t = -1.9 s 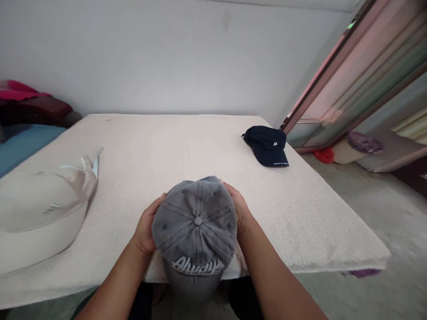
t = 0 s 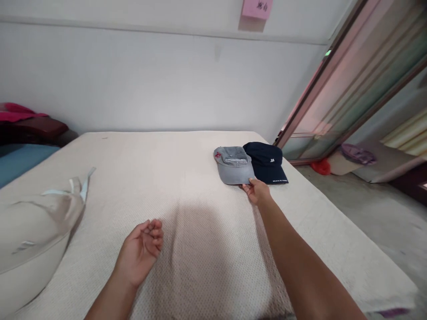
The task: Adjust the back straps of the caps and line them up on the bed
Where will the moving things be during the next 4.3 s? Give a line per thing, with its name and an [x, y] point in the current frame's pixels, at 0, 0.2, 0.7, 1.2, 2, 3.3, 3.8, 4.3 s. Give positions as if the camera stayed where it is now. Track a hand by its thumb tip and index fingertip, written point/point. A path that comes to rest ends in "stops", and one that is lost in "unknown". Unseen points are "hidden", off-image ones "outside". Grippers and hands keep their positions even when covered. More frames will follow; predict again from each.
beige cap: [32, 244] [32, 244] [32, 244] [32, 244] [13, 253] [179, 243] [167, 281] [183, 286]
left hand: [154, 224]/[153, 222] [155, 226]/[155, 224] [122, 241]/[119, 247] outside outside [124, 280]/[146, 266] [138, 243]/[152, 234] unknown
right hand: [248, 177]/[253, 179] [248, 182]/[253, 183] [224, 211]/[228, 208] [206, 220]/[210, 216] [171, 246]/[170, 243] [203, 220]/[196, 216] [190, 269]/[179, 255] [205, 229]/[204, 223]

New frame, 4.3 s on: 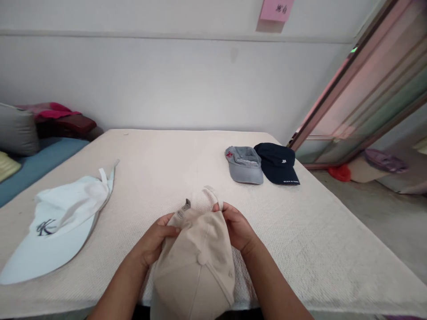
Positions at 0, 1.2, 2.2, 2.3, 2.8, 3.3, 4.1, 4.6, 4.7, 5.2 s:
beige cap: [195, 265] [193, 280] [192, 279] [192, 279] [192, 280] [191, 284] stops
right hand: [218, 216]/[217, 212] [215, 208]/[212, 217] [199, 218]/[200, 223] [199, 218]/[201, 223] [199, 222]/[201, 228] [199, 229]/[202, 233] stops

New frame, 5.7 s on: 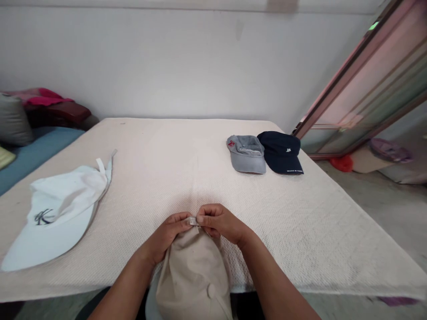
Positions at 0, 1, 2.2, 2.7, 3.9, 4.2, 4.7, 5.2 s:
left hand: [195, 223]/[195, 224] [192, 223]/[194, 220] [198, 227]/[198, 221] [196, 226]/[198, 223] [196, 227]/[197, 226] [195, 224]/[195, 228] [196, 228]/[197, 233] [196, 236]/[202, 225]

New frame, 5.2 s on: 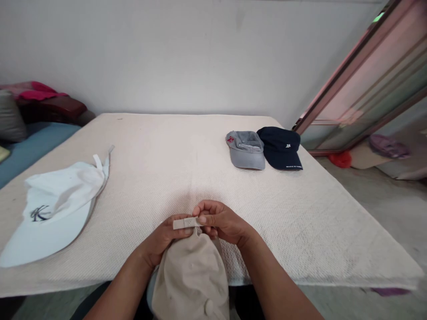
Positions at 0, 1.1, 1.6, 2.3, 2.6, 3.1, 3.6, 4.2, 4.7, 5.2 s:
left hand: [194, 231]/[200, 221] [196, 229]/[202, 221] [196, 226]/[201, 225] [196, 226]/[203, 223] [196, 227]/[202, 224] [196, 228]/[199, 223] [197, 228]/[198, 225] [181, 210]/[190, 219] [189, 219]/[193, 224] [190, 223]/[196, 225]

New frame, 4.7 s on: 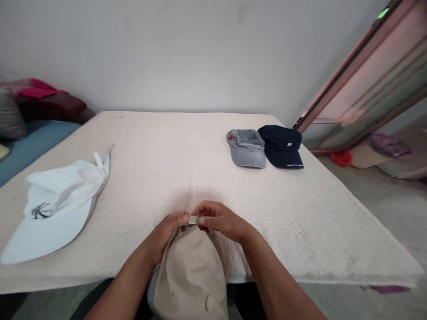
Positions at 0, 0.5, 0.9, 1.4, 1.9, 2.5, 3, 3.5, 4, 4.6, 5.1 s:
beige cap: [190, 273] [190, 273] [191, 273] [192, 273] [191, 260] [202, 248] [166, 214] [192, 154] [212, 144] stops
left hand: [190, 217]/[194, 222] [191, 221]/[197, 223] [192, 218]/[201, 221] [194, 219]/[196, 220] [179, 197]/[189, 206] [181, 203]/[192, 201] [124, 190]/[127, 174] [155, 192]/[161, 188] [167, 194]/[168, 191] [128, 205]/[124, 204] [63, 247]/[39, 234]
right hand: [198, 220]/[194, 216] [198, 221]/[195, 216] [195, 220]/[192, 216] [194, 218]/[192, 215] [199, 212]/[200, 215] [223, 185]/[220, 183] [208, 215]/[193, 208] [220, 167]/[216, 159] [224, 153]/[227, 152] [215, 195]/[216, 192] [209, 200]/[209, 197]

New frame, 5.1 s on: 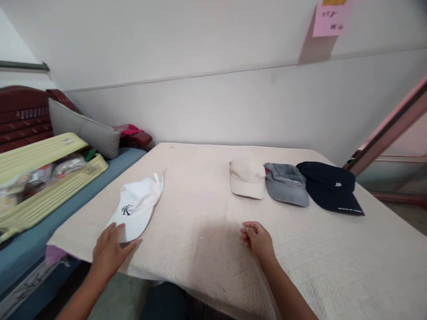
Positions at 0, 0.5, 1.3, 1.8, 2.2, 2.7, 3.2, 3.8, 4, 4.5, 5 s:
white cap with CK logo: [135, 206] [137, 205] [124, 185] [216, 237] [247, 260] [259, 273] [218, 278] [241, 288] stops
left hand: [135, 238]/[124, 224] [127, 241]/[123, 224] [105, 214]/[108, 199] [227, 286]/[242, 274] [195, 223]/[201, 226] [220, 232]/[233, 243] [211, 230]/[211, 228] [231, 243]/[233, 233] [230, 240]/[233, 235] [230, 232]/[227, 232] [230, 232]/[229, 234]
right hand: [246, 227]/[246, 225] [235, 227]/[234, 223] [229, 227]/[228, 224] [237, 218]/[221, 224] [262, 232]/[253, 215] [276, 257]/[266, 242] [265, 285]/[241, 269] [265, 223]/[259, 227] [256, 223]/[254, 232] [265, 223]/[264, 229] [246, 234]/[249, 243]

